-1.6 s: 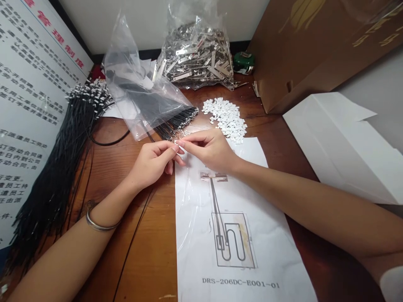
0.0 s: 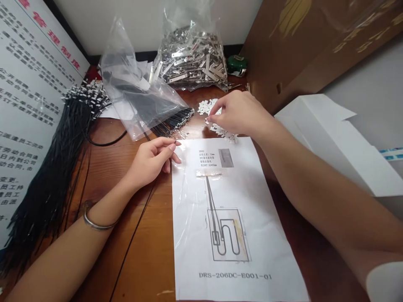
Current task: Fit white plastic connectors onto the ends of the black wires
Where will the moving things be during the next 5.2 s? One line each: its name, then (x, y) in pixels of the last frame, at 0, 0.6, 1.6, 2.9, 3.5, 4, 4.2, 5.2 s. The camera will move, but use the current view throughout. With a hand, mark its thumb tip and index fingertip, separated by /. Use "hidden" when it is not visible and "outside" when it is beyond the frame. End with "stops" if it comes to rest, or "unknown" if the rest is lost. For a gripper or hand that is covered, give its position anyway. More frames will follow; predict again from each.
thin black wire: (144, 213) (140, 218) (140, 215) (139, 215) stops
small white plastic connector: hidden (192, 118) (173, 140) stops
left hand: (180, 145)/(180, 147) (180, 147)/(180, 148) (178, 145)/(176, 146) (175, 143)/(172, 150) (175, 144)/(172, 150) (177, 146)/(172, 153) (175, 146)/(172, 153) (178, 145)/(174, 149)
right hand: (209, 120)/(211, 122) (189, 120)/(194, 124) (171, 138)/(175, 138) (173, 142)/(174, 141) (171, 144)/(174, 143) (173, 144)/(175, 145) (173, 145)/(175, 147) (172, 143)/(177, 144)

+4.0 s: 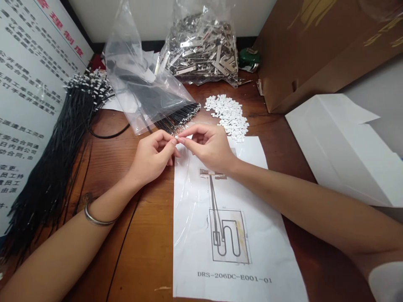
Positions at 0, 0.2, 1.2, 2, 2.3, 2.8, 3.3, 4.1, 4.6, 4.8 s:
right hand: (177, 139)/(179, 140) (177, 140)/(179, 142) (176, 137)/(181, 139) (178, 141)/(181, 148) (181, 139)/(184, 147) (179, 140)/(182, 148) (179, 144)/(184, 150) (176, 139)/(182, 144) stops

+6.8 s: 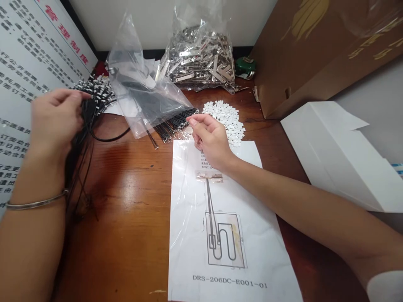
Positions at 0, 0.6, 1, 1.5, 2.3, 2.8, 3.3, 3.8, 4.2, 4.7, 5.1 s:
thin black wire: (150, 136) (150, 136) hidden hidden hidden (155, 128) (156, 127) (158, 126) stops
small white plastic connector: hidden hidden hidden (211, 117) (178, 128) (175, 127) (178, 127) (174, 130) (167, 133) stops
left hand: (77, 95)/(85, 99) (86, 101)/(85, 96) (160, 139)/(154, 145) (153, 139)/(148, 145) (153, 137)/(151, 145) (152, 128)/(155, 133) (156, 127)/(149, 130) (159, 129)/(160, 126) (161, 130)/(161, 126) (166, 133)/(164, 126) (165, 135)/(161, 125)
right hand: (188, 119)/(188, 122) (213, 104)/(212, 108) (213, 120)/(215, 120) (210, 117)/(214, 118) (178, 129)/(179, 128) (177, 128)/(174, 127) (178, 128)/(179, 126) (178, 131)/(174, 130) (165, 135)/(165, 136) stops

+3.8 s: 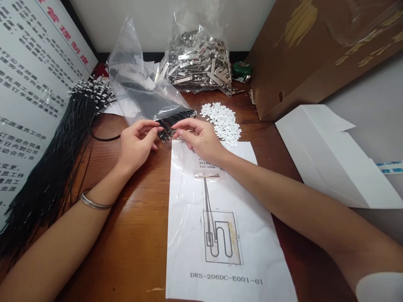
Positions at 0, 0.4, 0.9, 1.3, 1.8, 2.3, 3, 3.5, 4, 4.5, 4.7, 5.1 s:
thin black wire: (157, 126) (158, 126) (159, 126) (159, 127) (159, 127) (159, 127) (159, 128) (159, 130) (161, 138) (163, 130) (164, 131) (169, 137)
small white plastic connector: (173, 130) (166, 133) (165, 131) (166, 133) (165, 133) (164, 133) (165, 133) (168, 132) hidden hidden hidden hidden
left hand: (159, 129)/(159, 126) (160, 130)/(160, 127) (165, 133)/(163, 127) (164, 135)/(161, 125) (165, 133)/(161, 127) (164, 134)/(160, 127) (163, 134)/(160, 127) (158, 130)/(158, 133) (159, 128)/(159, 139) (171, 143)/(172, 129) (169, 142)/(169, 127) (169, 141)/(169, 127)
right hand: (177, 131)/(172, 130) (164, 135)/(164, 136) (163, 134)/(163, 138) (165, 133)/(165, 137) (165, 134)/(163, 140) (164, 134)/(163, 140) (166, 132)/(165, 139) (168, 132)/(168, 136) (165, 142)/(166, 147) (168, 137)/(169, 141) (169, 136)/(171, 140) (177, 149)/(182, 152)

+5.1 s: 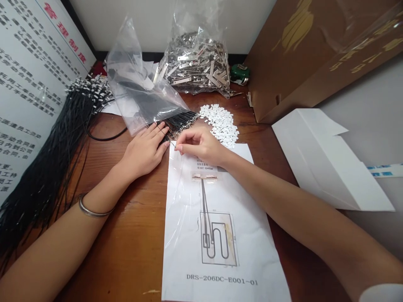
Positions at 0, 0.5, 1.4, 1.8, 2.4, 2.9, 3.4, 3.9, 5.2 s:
thin black wire: (167, 138) (157, 143) (188, 209) (184, 212) (164, 215) (165, 212) (165, 211) (165, 211) (144, 213)
left hand: (168, 142)/(167, 128) (162, 131)/(158, 119) (191, 168)/(166, 176) (183, 133)/(181, 142) (180, 130)/(176, 133) (176, 128)/(176, 134) (166, 123)/(171, 128) (170, 125)/(174, 129) (170, 123)/(174, 129)
right hand: (175, 150)/(180, 153) (190, 156)/(193, 159) (186, 131)/(189, 133) (181, 129)/(184, 131) (182, 129)/(184, 129) (180, 129)/(181, 129) (179, 133)/(178, 126) (178, 125)/(177, 122) (181, 128)/(181, 127)

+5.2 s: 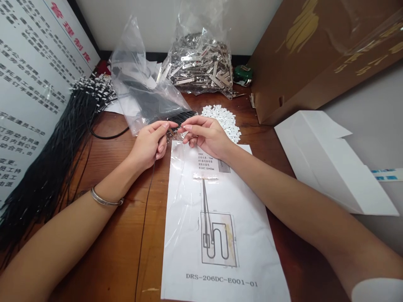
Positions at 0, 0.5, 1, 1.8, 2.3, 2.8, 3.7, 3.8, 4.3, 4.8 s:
thin black wire: (145, 211) (153, 209) (152, 210) (151, 210) (155, 210) stops
left hand: (172, 122)/(176, 128) (178, 130)/(182, 129) (179, 129)/(174, 132) (183, 133)/(178, 136) (182, 133)/(181, 139) (182, 132)/(182, 137) (186, 132)/(182, 138) (185, 132)/(182, 138) (183, 132)/(181, 139) (181, 132)/(180, 140)

